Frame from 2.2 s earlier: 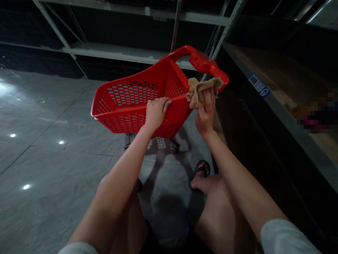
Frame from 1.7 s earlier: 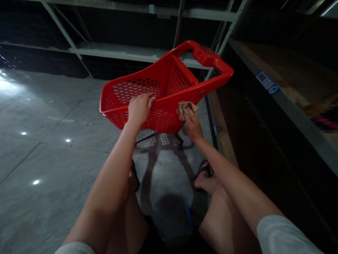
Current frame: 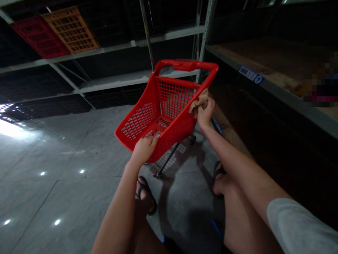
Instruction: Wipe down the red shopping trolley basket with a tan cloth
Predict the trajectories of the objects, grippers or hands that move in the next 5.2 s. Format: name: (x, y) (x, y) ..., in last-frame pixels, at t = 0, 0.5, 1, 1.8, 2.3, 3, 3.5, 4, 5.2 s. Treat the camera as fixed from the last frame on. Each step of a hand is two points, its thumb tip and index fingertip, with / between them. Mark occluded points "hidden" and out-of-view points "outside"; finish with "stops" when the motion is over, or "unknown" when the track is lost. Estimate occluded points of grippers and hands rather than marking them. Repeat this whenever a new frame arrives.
red shopping trolley: (163, 114) (165, 117) (167, 115) (169, 115) (171, 115) (170, 112) (171, 113) (171, 109) (166, 109)
tan cloth: (200, 101) (181, 129) (186, 122) (169, 148) (184, 128) (182, 127) (184, 129) (173, 143) hidden
left hand: (157, 136)/(158, 146) (161, 137)/(161, 148) (165, 137)/(165, 147) (161, 142)/(164, 142) (164, 143)/(167, 143) (155, 145)/(153, 153) (162, 142)/(160, 149) (163, 136)/(162, 138) (167, 138)/(165, 137)
right hand: (198, 106)/(199, 99) (180, 128)/(179, 126) (183, 124)/(182, 121) (165, 147)/(166, 142) (178, 131)/(184, 117) (182, 125)/(184, 119) (184, 128)/(185, 122) (170, 141)/(172, 137) unknown

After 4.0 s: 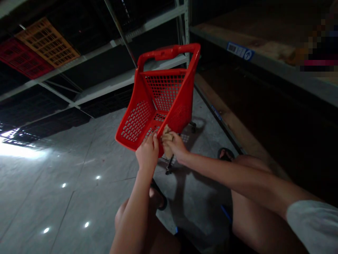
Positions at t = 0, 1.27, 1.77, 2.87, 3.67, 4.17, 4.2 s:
red shopping trolley: (158, 107) (154, 108) (155, 106) (156, 106) (150, 107) (146, 108) (145, 109)
tan cloth: (167, 141) hidden (169, 136) (190, 131) (187, 130) stops
left hand: (155, 137)/(155, 138) (160, 137)/(159, 137) (151, 142)/(149, 141) (158, 137)/(156, 134) (168, 138)/(170, 130) (164, 136)/(159, 134) (164, 135)/(159, 134)

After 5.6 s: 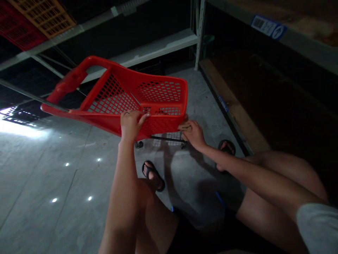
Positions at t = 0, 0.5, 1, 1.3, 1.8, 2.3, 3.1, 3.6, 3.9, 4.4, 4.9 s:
red shopping trolley: (132, 102) (132, 110) (134, 116) (132, 116) (131, 119) (133, 116) (140, 113) (138, 121) (130, 125) (134, 129) (135, 131)
tan cloth: (185, 128) (187, 123) (183, 112) (181, 105) (184, 96) (162, 112) (127, 133) (139, 127) (130, 130) (140, 130) (141, 133)
left hand: (147, 113)/(144, 117) (157, 114)/(159, 108) (149, 115)/(147, 121) (150, 114)/(147, 120) (144, 120)/(142, 124) (143, 118)/(141, 122) (115, 132)/(119, 131) (93, 138)/(86, 137) (104, 137)/(98, 141) (113, 142)/(106, 146) (118, 147)/(113, 151)

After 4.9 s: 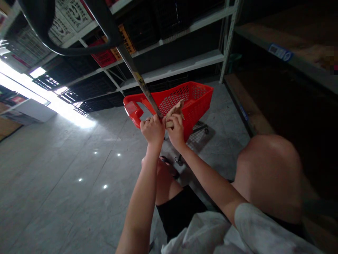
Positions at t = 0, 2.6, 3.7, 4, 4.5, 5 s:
red shopping trolley: (173, 111) (175, 114) (182, 122) (181, 120) (186, 119) (190, 113)
tan cloth: (175, 114) hidden (191, 120) (175, 114) (164, 107) (194, 100)
left hand: (164, 117)/(159, 121) (195, 118)/(193, 114) (179, 121)/(188, 105) (162, 116)/(166, 112) (159, 117)/(164, 105) (190, 113)/(197, 105)

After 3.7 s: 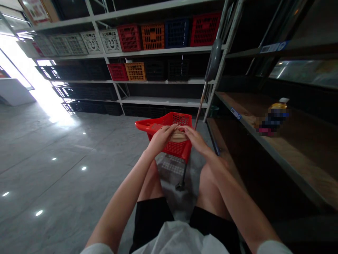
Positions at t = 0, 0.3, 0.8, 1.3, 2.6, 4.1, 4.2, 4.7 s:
red shopping trolley: (172, 134) (170, 135) (174, 135) (178, 132) (179, 131) (197, 131) (197, 133) (196, 135)
tan cloth: (178, 134) (168, 129) (161, 122) (183, 123) (163, 125) (181, 129) (187, 130) (220, 139)
left hand: (170, 134)/(178, 125) (158, 128)/(161, 126) (156, 128)/(162, 121) (178, 131)/(184, 127) (160, 131)/(163, 125) (178, 127)/(180, 130) unknown
right hand: (184, 128)/(178, 132) (181, 136)/(180, 134) (196, 134)/(193, 136) (208, 123)/(203, 129) (189, 129)/(184, 125) (216, 133)/(212, 141) (218, 134)/(215, 141) (236, 125)/(233, 136)

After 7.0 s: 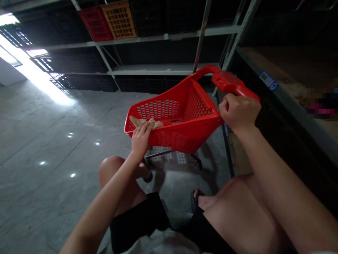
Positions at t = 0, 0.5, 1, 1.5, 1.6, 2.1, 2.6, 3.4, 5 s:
red shopping trolley: (180, 116) (180, 117) (183, 116) (179, 115) (180, 116) (181, 114) (182, 110) (181, 111) (187, 108)
tan cloth: (145, 123) (200, 115) (155, 126) (193, 135) (178, 143) (171, 119) (147, 125) (151, 135) (153, 128)
left hand: (151, 132)/(157, 124) (203, 128)/(212, 119) (165, 140)/(168, 125) (186, 139)/(185, 143) (177, 149)/(175, 150) (172, 127)/(178, 120) (150, 134)/(148, 127) (146, 136)/(146, 133) (155, 132)/(152, 127)
right hand: (221, 101)/(219, 104) (229, 103)/(226, 104) (228, 96)/(224, 100) (222, 104)/(217, 103) (216, 111)/(211, 109) (187, 125)/(183, 116) (187, 124)/(181, 113) (188, 125)/(182, 114) (199, 114)/(195, 109)

